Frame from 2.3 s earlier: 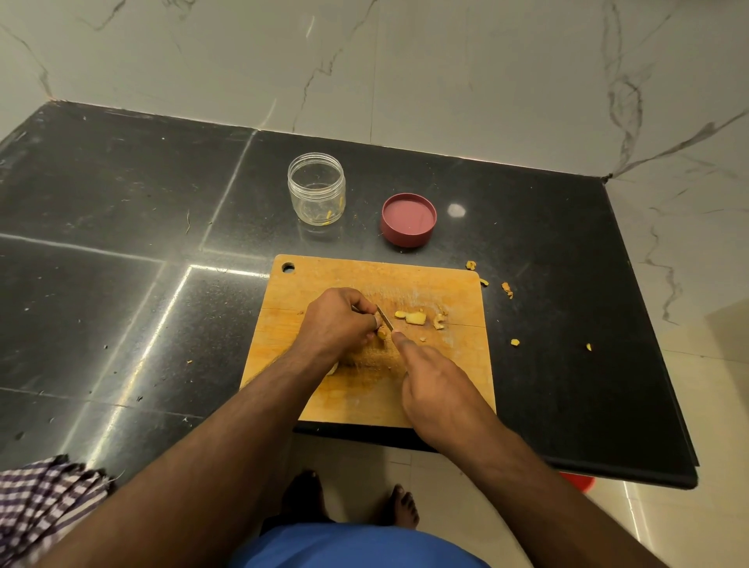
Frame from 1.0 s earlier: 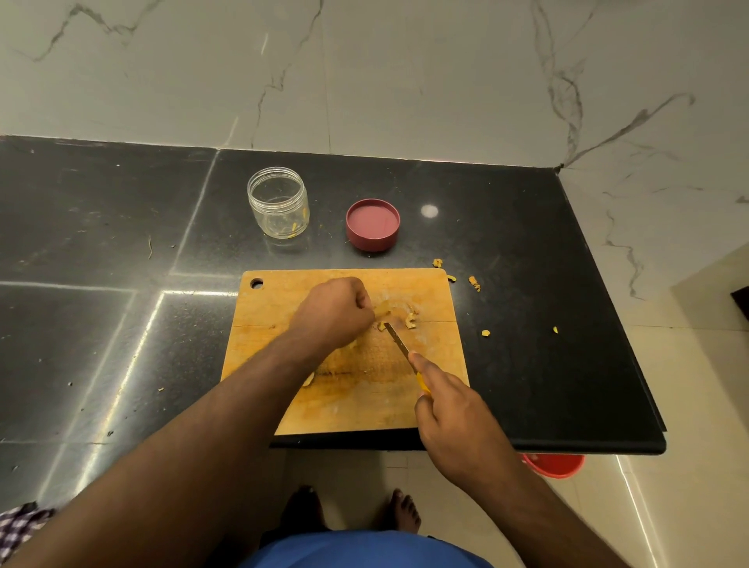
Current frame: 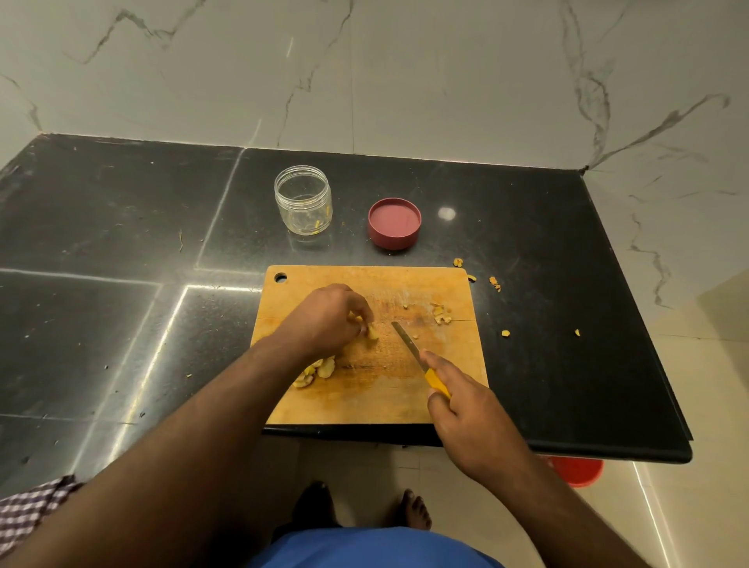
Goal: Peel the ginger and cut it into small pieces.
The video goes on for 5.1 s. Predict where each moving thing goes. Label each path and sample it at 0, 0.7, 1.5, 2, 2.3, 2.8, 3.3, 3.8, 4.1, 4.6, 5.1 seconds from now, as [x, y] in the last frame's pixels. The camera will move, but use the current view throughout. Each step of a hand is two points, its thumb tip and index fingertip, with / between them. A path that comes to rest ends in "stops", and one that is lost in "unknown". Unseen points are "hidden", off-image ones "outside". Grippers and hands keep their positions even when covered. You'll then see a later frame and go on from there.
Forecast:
yellow-handled knife: [421, 360] [402, 351] [392, 346] [385, 341] [389, 341] [393, 344] [387, 345] [379, 338] [382, 338] [384, 344] [388, 346]
left hand: [362, 324]/[372, 317] [375, 339]/[374, 307] [379, 335]/[370, 303] [374, 336]/[374, 324] [372, 335]/[370, 333] [378, 338]/[376, 335] [370, 334]/[370, 312] [364, 339]/[367, 344] [369, 334]/[372, 331] [371, 334]/[367, 312] [373, 333]/[364, 304]
right hand: [430, 387]/[421, 342] [408, 369]/[399, 329] [396, 375]/[394, 328] [390, 371]/[383, 324] [392, 366]/[385, 322] [399, 363]/[391, 322] [389, 372]/[386, 327] [387, 377]/[377, 328] [391, 374]/[379, 328] [390, 367]/[379, 324] [393, 361]/[382, 322]

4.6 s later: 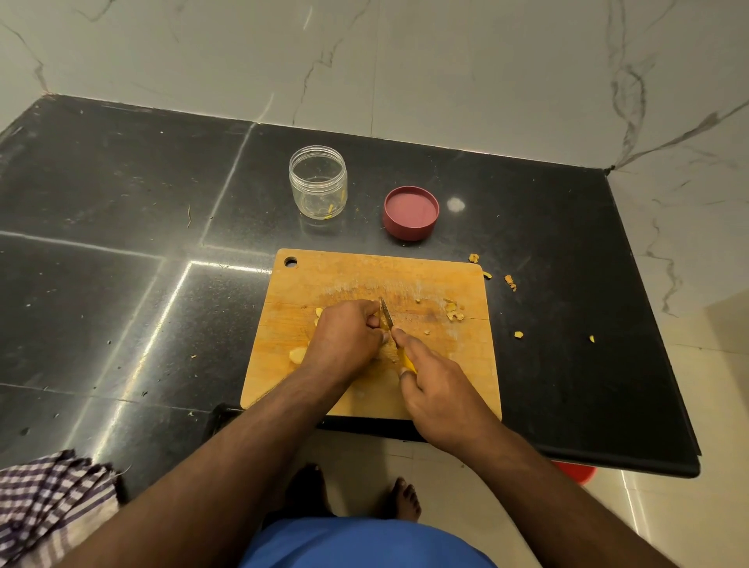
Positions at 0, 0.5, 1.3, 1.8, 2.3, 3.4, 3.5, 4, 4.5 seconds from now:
yellow-handled knife: [397, 338] [400, 341] [401, 344] [409, 361] [418, 367] [418, 353] [413, 359] [424, 357] [406, 362]
left hand: [381, 327]/[378, 303] [384, 326]/[376, 294] [382, 326]/[377, 296] [383, 325]/[377, 288] [381, 312]/[379, 300] [364, 306]/[365, 310] [367, 303]/[367, 307] [340, 300]/[341, 302] [307, 297]/[318, 302]
right hand: [401, 363]/[392, 318] [404, 357]/[395, 315] [404, 362]/[394, 320] [418, 394]/[407, 346] [428, 396]/[418, 345] [424, 382]/[416, 332] [420, 387]/[412, 337] [432, 381]/[423, 335] [415, 386]/[406, 339]

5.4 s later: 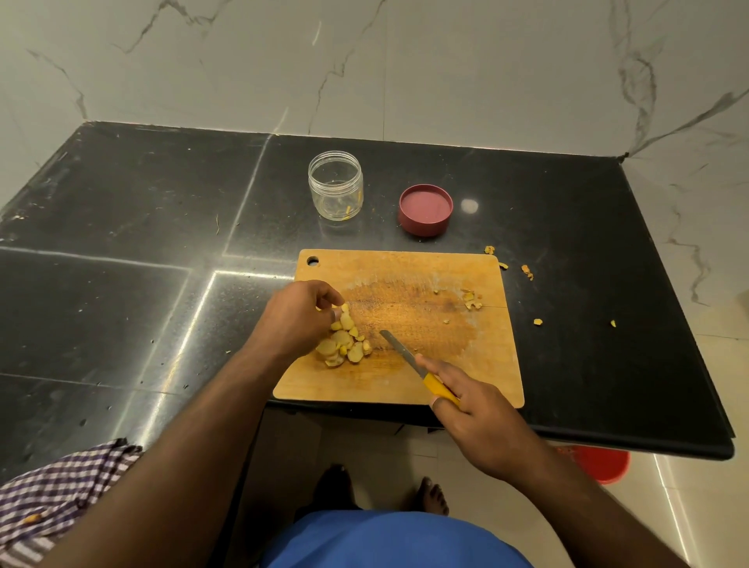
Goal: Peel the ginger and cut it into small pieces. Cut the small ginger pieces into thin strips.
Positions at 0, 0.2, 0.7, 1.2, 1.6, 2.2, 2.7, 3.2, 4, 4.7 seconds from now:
yellow-handled knife: [419, 368] [414, 367] [405, 367] [415, 365] [468, 361] [475, 330] [531, 343] [478, 352] [431, 342] [444, 347]
thin-cut ginger pieces: [346, 320] [346, 320] [346, 320] [347, 317] [354, 299] [410, 319] [422, 320] [406, 316] stops
ginger peel scraps: [472, 301] [472, 301] [472, 301] [472, 301] [472, 301] [488, 296] [515, 295] stops
left hand: [330, 303]/[333, 294] [321, 306]/[322, 288] [315, 316]/[328, 305] [341, 317]/[358, 304] [361, 297]/[365, 290] [404, 315]/[408, 305] [419, 319]/[420, 306] [401, 316]/[401, 304] stops
right hand: [433, 392]/[417, 350] [424, 389]/[408, 346] [417, 389]/[400, 345] [425, 387]/[410, 346] [486, 385]/[472, 341] [489, 352]/[481, 308] [532, 368]/[533, 324] [485, 379]/[477, 333] [437, 367]/[431, 324] [449, 378]/[441, 329]

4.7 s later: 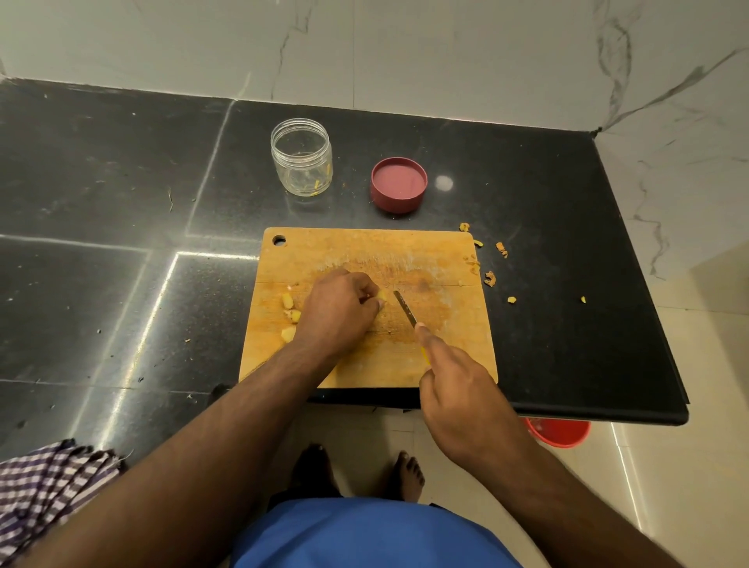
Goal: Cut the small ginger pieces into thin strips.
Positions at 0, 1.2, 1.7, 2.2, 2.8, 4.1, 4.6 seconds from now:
yellow-handled knife: [418, 329] [401, 319] [413, 336] [399, 320] [416, 331] [412, 342] [400, 323]
right hand: [423, 361]/[415, 310] [409, 342]/[399, 302] [422, 362]/[411, 316] [408, 347]/[394, 304] [421, 355]/[412, 311] [423, 372]/[412, 326] [408, 353]/[396, 311]

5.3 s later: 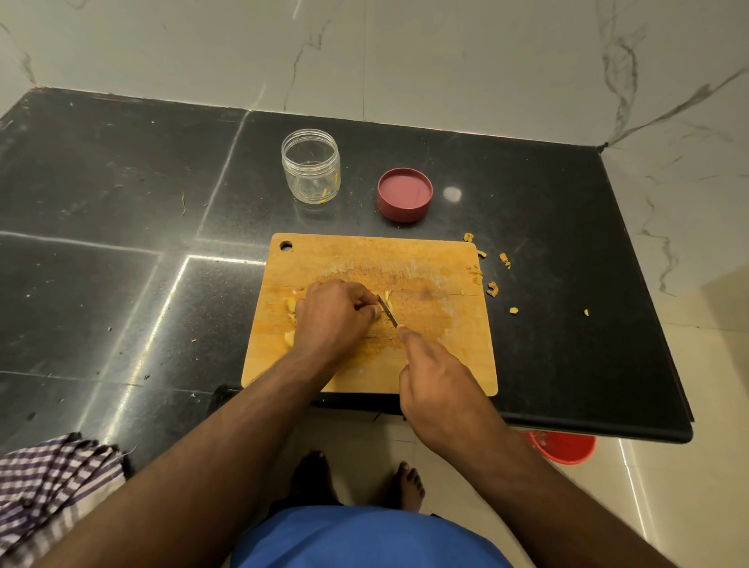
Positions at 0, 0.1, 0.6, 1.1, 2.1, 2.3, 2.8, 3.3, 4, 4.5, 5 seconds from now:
yellow-handled knife: [398, 328] [398, 331] [399, 330] [411, 338] [393, 330] [401, 344] [393, 331] [419, 339] [408, 351] [395, 336] [404, 340]
right hand: [406, 358]/[395, 317] [408, 365]/[394, 321] [407, 359]/[397, 317] [419, 372]/[408, 325] [400, 359]/[390, 319] [409, 380]/[396, 336] [401, 363]/[390, 321] [426, 369]/[417, 324] [417, 389]/[404, 349] [402, 367]/[392, 326] [409, 371]/[402, 326]

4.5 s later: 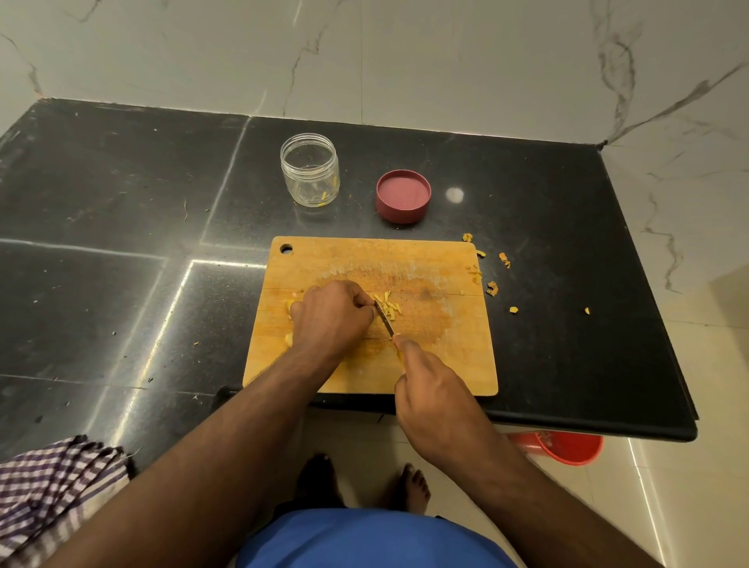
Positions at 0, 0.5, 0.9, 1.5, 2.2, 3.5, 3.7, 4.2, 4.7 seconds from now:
yellow-handled knife: [393, 336] [402, 341] [397, 347] [389, 338] [393, 345] [389, 349] [430, 341] [434, 331] [437, 344]
thin-cut ginger pieces: [386, 306] [387, 305] [386, 306] [386, 308] [386, 307] [384, 308] [406, 303] stops
left hand: [369, 303]/[369, 306] [366, 307]/[368, 304] [366, 305]/[367, 306] [363, 305]/[365, 308] [363, 301]/[361, 304] [318, 300]/[335, 293] [305, 302]/[319, 291] [295, 301]/[305, 289] [305, 311]/[312, 304]
right hand: [401, 367]/[391, 326] [408, 371]/[400, 327] [409, 387]/[394, 341] [397, 374]/[386, 330] [402, 379]/[389, 336] [410, 385]/[393, 344] [440, 377]/[429, 336] [442, 366]/[432, 326] [445, 378]/[433, 335]

